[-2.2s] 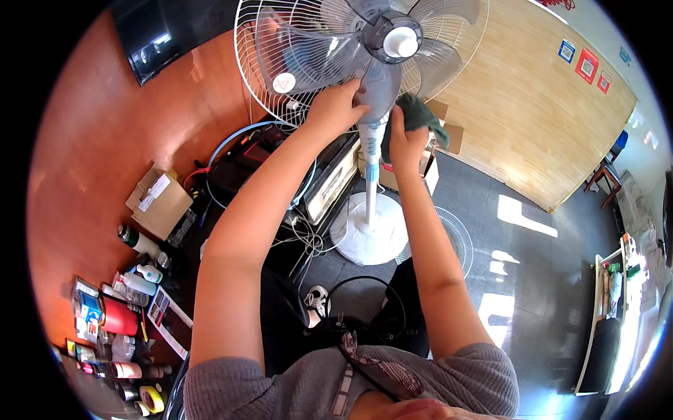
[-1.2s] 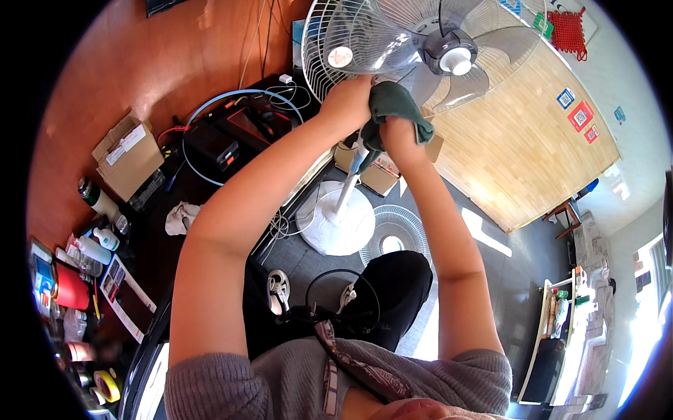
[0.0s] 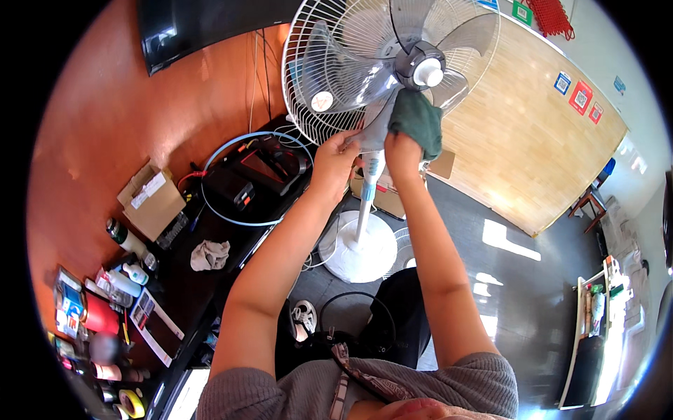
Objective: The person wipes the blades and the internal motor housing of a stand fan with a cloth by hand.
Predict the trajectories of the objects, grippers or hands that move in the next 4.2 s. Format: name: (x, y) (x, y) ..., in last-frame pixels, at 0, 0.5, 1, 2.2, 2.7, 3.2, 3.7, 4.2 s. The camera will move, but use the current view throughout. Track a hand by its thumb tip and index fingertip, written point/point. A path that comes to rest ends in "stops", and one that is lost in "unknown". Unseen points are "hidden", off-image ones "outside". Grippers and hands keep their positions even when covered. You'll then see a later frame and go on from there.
dark green cloth: (416, 120) (405, 116) (408, 121) (390, 122) (371, 139) (371, 142) (363, 164) (413, 129)
translucent fan blade rotor: (419, 66) (411, 64) (392, 54) (400, 62) (396, 71) (400, 67) (393, 56) (396, 58)
left hand: (358, 146)/(359, 134) (342, 135)/(348, 133) (330, 134)/(333, 131) (331, 137)/(333, 128) (329, 130)/(329, 117) (346, 136)/(341, 119) (373, 118)/(375, 110) (363, 122)/(370, 106)
right hand: (393, 129)/(395, 108) (383, 108)/(383, 96) (388, 108)/(392, 99) (369, 115)/(370, 110) (343, 141)/(344, 138) (350, 144)/(347, 137) (347, 161)/(344, 153) (423, 98)/(407, 97)

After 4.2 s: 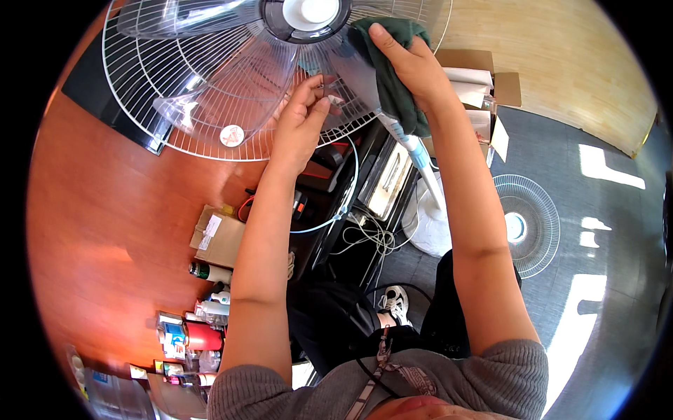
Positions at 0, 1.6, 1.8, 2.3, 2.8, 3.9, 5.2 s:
dark green cloth: (393, 73) (396, 57) (373, 72) (374, 84) (362, 114) (371, 89) (374, 171)
translucent fan blade rotor: (306, 12) (321, 2) (310, 8) (329, 10) (326, 13) (335, 4) (347, 9)
left hand: (328, 100)/(329, 77) (344, 97)/(348, 77) (342, 99)/(342, 77) (300, 88)/(333, 79) (288, 99)/(325, 91) (311, 89)/(349, 83) (377, 88)/(386, 80)
right hand: (371, 30)/(364, 39) (364, 66)/(363, 47) (342, 79)/(331, 53) (348, 99)/(333, 76) (341, 122)/(324, 111) (348, 98)/(336, 89) (372, 130)/(369, 126)

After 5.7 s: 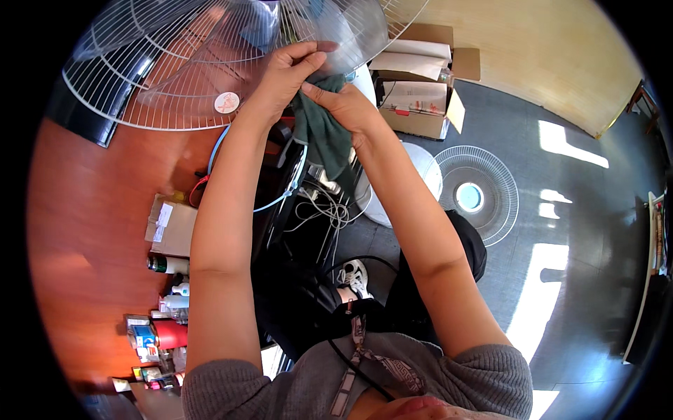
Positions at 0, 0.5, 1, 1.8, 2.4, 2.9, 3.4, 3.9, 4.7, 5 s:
dark green cloth: (324, 128) (355, 122) (377, 107) (359, 94) (402, 68) (349, 56) (348, 69) (374, 62) (354, 37) (333, 115)
translucent fan blade rotor: (289, 16) (283, 31) (287, 20) outside outside outside outside outside outside outside
left hand: (328, 56)/(335, 47) (317, 59)/(324, 51) (318, 60)/(326, 50) (320, 57)/(331, 51) (310, 68)/(317, 62) (300, 54)/(314, 38) (299, 56)/(315, 42) (302, 51)/(321, 36) (264, 47)/(306, 34) (278, 48)/(309, 35)
right hand: (305, 86)/(301, 84) (333, 90)/(333, 93) (364, 70)/(360, 71) (333, 102)/(331, 83) (405, 54)/(401, 41) (323, 69)/(334, 37) (316, 86)/(334, 53) (348, 79)/(346, 48) (327, 66)/(316, 35) (313, 123)/(296, 104)

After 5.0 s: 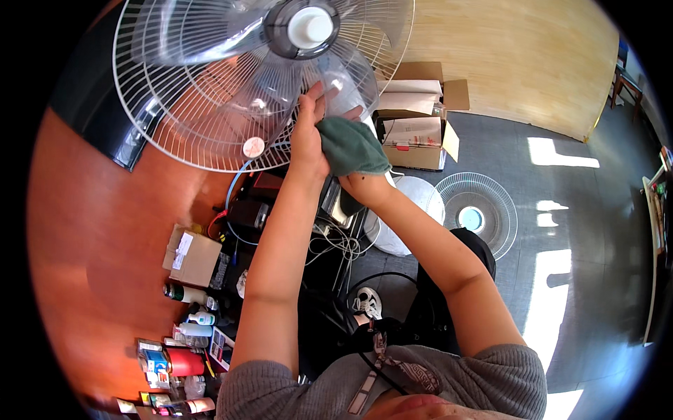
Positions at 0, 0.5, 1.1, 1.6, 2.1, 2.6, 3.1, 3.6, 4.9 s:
dark green cloth: (351, 148) (392, 113) (374, 112) (341, 152) (343, 156) (353, 156) (353, 159) (375, 168) (321, 95)
translucent fan blade rotor: (302, 27) (306, 19) (323, 20) (304, 26) (303, 31) (306, 26) (324, 21) (324, 21) (281, 36)
left hand: (306, 93)/(326, 83) (336, 100)/(336, 81) (332, 103)/(325, 82) (328, 109)/(315, 86) (333, 107)/(330, 90) (352, 113)/(340, 97) (342, 128)/(343, 112) (367, 150)/(371, 142) (312, 68)/(307, 69)
right hand: (335, 155)/(322, 139) (376, 118)/(370, 97) (363, 79)/(362, 83) (358, 113)/(341, 114) (344, 115)/(333, 114) (339, 123)/(337, 128) (354, 121)/(342, 132) (370, 132)/(363, 140) (341, 84)/(340, 85)

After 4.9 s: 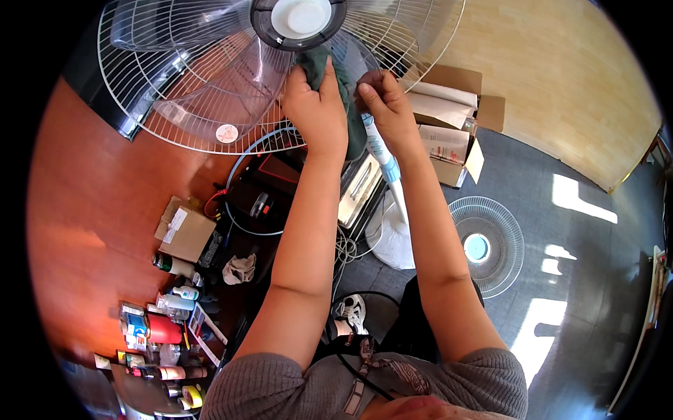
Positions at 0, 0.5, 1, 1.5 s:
dark green cloth: (334, 97) (326, 149) (304, 191) (333, 157)
translucent fan blade rotor: (299, 17) (288, 31) (302, 20) (324, 10)
left hand: (327, 62)/(322, 62) (325, 122)/(318, 117) (296, 166)/(287, 163) (304, 142)/(305, 129)

